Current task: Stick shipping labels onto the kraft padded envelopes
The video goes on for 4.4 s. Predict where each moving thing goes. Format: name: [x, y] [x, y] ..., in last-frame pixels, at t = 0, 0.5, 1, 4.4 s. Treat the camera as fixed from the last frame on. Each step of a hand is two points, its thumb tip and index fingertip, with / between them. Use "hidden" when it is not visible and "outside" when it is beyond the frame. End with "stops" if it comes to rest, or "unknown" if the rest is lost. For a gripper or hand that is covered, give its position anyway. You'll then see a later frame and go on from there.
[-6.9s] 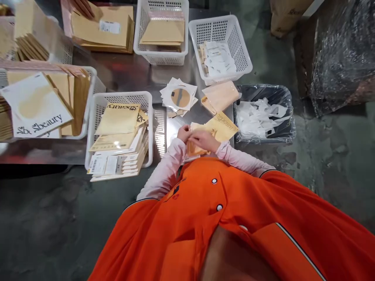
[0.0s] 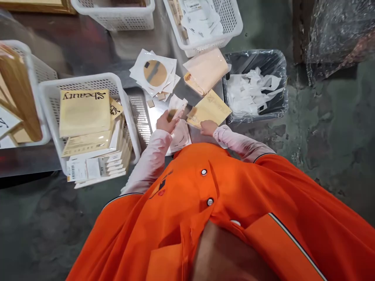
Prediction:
yellow Sbeauty padded envelope: [209, 111] [207, 105] [205, 107] [195, 110]
white sleeve with round gold disc: hidden [152, 104] [180, 110] [151, 120]
right hand: [201, 132]/[203, 127] [201, 116]/[199, 116] [193, 122]/[194, 125] [174, 128]/[174, 129]

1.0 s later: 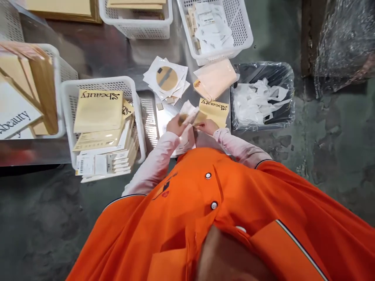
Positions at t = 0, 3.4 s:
yellow Sbeauty padded envelope: [212, 113] [203, 116]
white sleeve with round gold disc: [188, 114] [160, 122]
left hand: [187, 123]/[182, 117] [187, 116]/[184, 115]
right hand: [199, 126]/[200, 129] [181, 131]/[181, 132]

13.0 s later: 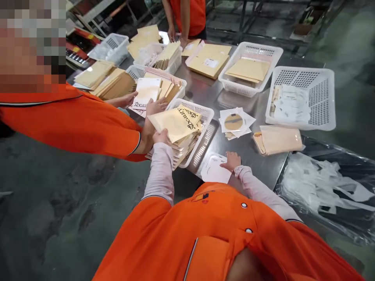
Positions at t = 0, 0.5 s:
yellow Sbeauty padded envelope: [174, 123] [183, 124]

